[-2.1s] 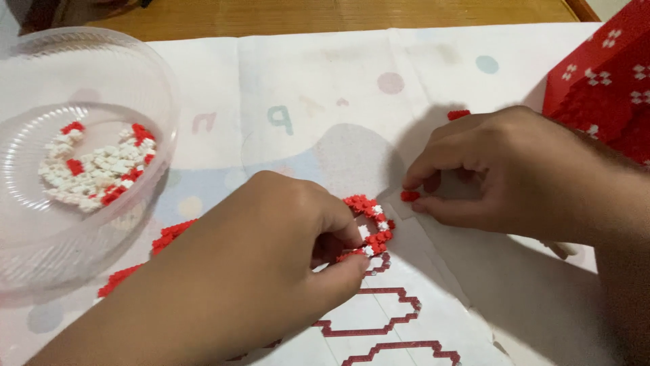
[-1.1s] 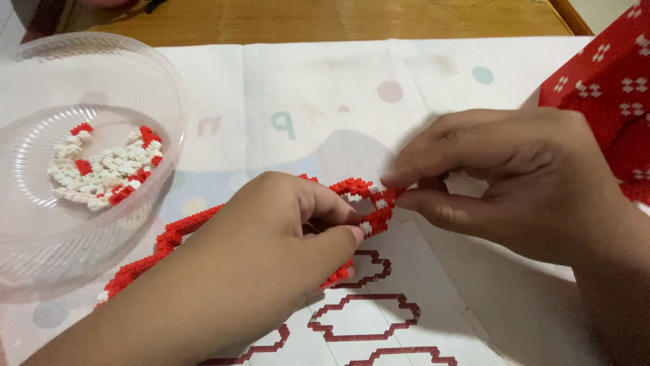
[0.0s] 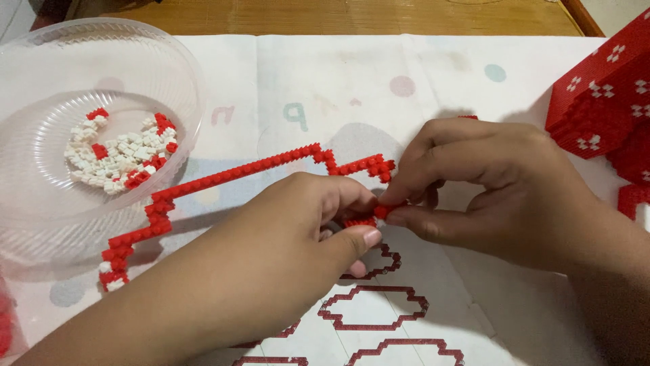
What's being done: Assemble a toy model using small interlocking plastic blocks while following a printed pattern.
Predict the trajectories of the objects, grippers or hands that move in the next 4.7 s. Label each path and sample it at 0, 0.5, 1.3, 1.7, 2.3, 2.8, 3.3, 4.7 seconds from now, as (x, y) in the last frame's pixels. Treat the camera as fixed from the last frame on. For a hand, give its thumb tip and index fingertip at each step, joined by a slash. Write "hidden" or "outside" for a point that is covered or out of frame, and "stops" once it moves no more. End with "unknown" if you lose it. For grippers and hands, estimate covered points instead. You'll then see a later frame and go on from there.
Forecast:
left hand: (374, 229)/(399, 248) (379, 210)/(399, 244) (369, 212)/(408, 243) (365, 210)/(394, 251) (365, 211)/(396, 252) (363, 209)/(396, 248) (364, 209)/(388, 249) (372, 207)/(370, 262)

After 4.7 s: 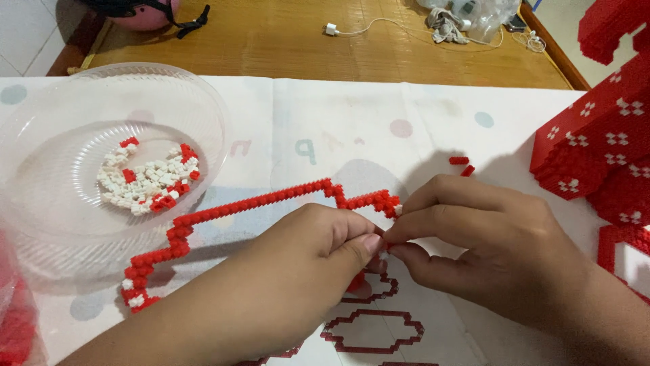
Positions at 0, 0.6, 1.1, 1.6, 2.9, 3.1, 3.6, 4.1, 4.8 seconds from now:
red and white block ring frame: (262, 252) (259, 254) (260, 251) (259, 253) (259, 253) (260, 254) (257, 253) (255, 251) (281, 236)
left hand: (375, 237)/(372, 287) (375, 238)/(359, 286) (372, 235)/(374, 286) (368, 236)/(362, 288) (366, 237)/(371, 288) (372, 239)/(371, 287) (373, 239)/(385, 285) (369, 241)/(379, 281) (390, 232)/(393, 272)
right hand: (397, 243)/(393, 238) (393, 245)/(389, 237) (393, 240)/(389, 233) (395, 245)/(387, 234) (400, 244)/(392, 233) (395, 253)/(387, 238) (395, 248)/(390, 235) (391, 251)/(386, 238) (414, 230)/(401, 159)

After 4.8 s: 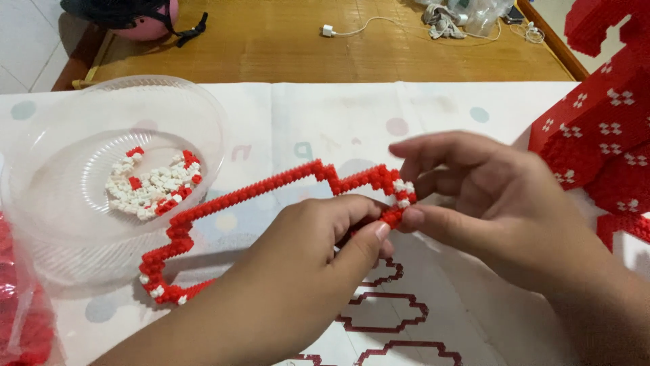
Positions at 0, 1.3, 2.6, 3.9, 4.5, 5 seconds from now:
red and white block ring frame: (278, 234) (271, 235) (283, 238) (271, 245) (267, 260) (269, 261)
left hand: (383, 226)/(387, 265) (384, 231)/(362, 278) (380, 257)/(387, 264) (365, 255)/(348, 258) (356, 253)/(346, 271) (368, 270)/(352, 269)
right hand: (407, 224)/(393, 155) (393, 239)/(394, 212) (399, 227)/(392, 213) (433, 297)/(442, 290) (439, 225)/(460, 225) (449, 161)/(457, 164)

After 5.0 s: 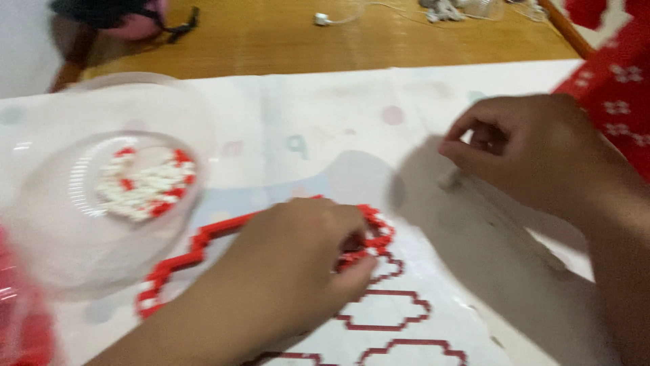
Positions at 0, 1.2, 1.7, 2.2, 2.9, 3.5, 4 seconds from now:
red and white block ring frame: (266, 257) (279, 249) (276, 249) (259, 261) (255, 252) stops
small red block: hidden hidden hidden (402, 224) (378, 238) stops
left hand: (367, 263)/(351, 262) (350, 261)/(339, 258) (348, 262)/(344, 256) (354, 260)/(344, 264) (355, 259)/(316, 269) (357, 260)/(333, 273) (355, 259)/(334, 273)
right hand: (448, 147)/(457, 150) (203, 182)/(202, 171) (189, 173)/(196, 176) (408, 229)/(401, 222) (385, 241)/(384, 233) (386, 241)/(380, 236) (389, 242)/(382, 238)

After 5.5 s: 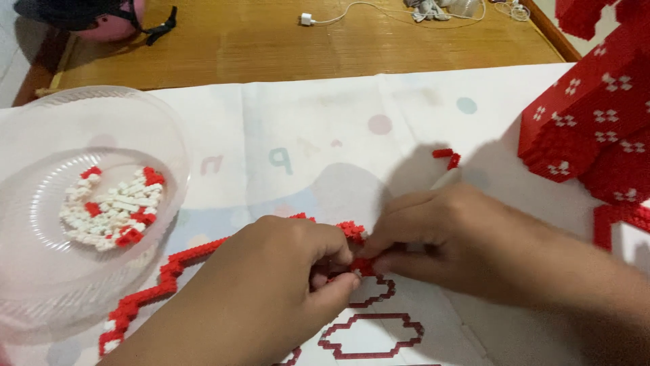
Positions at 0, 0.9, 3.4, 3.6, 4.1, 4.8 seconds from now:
red and white block ring frame: (239, 285) (251, 279) (265, 281) (261, 283) (266, 282) (260, 284)
small red block: (365, 264) hidden hidden (377, 279) stops
left hand: (344, 282)/(330, 296) (353, 280)/(328, 297) (350, 298)/(326, 306) (354, 303)/(332, 304) stops
right hand: (374, 268)/(364, 265) (424, 235)/(409, 213) unknown

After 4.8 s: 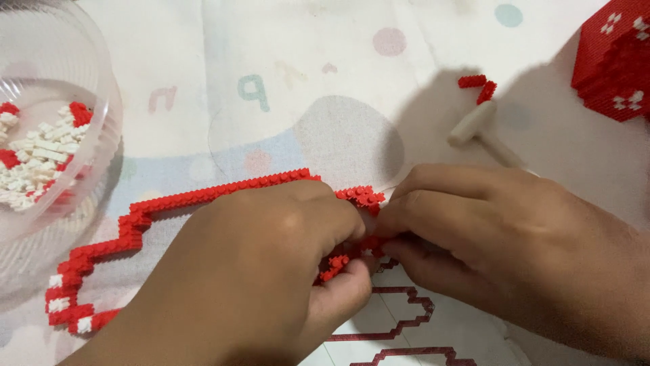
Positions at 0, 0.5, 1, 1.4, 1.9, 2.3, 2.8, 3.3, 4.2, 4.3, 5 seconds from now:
red and white block ring frame: (218, 252) (227, 244) (234, 242) (218, 237) (228, 203) (219, 213) (226, 202) stops
small red block: (375, 243) (382, 235) (385, 216) (378, 203) hidden hidden hidden hidden hidden hidden hidden
left hand: (349, 270)/(328, 269) (356, 260)/(350, 255) (371, 216)/(407, 238) (359, 205)/(398, 224) (383, 215)/(348, 247) (303, 340)/(303, 261) (256, 332)/(239, 253) (253, 345)/(231, 244) (251, 343)/(236, 237) (256, 348)/(239, 240) (259, 338)/(229, 236)
right hand: (389, 247)/(383, 237) (398, 231)/(381, 224) (404, 201)/(405, 199) (391, 211)/(412, 196) (407, 274)/(433, 240) (435, 288)/(446, 251) (471, 300)/(476, 293) (482, 300)/(487, 298) (467, 305)/(462, 285) (461, 314)/(466, 290) (460, 309)/(459, 293)

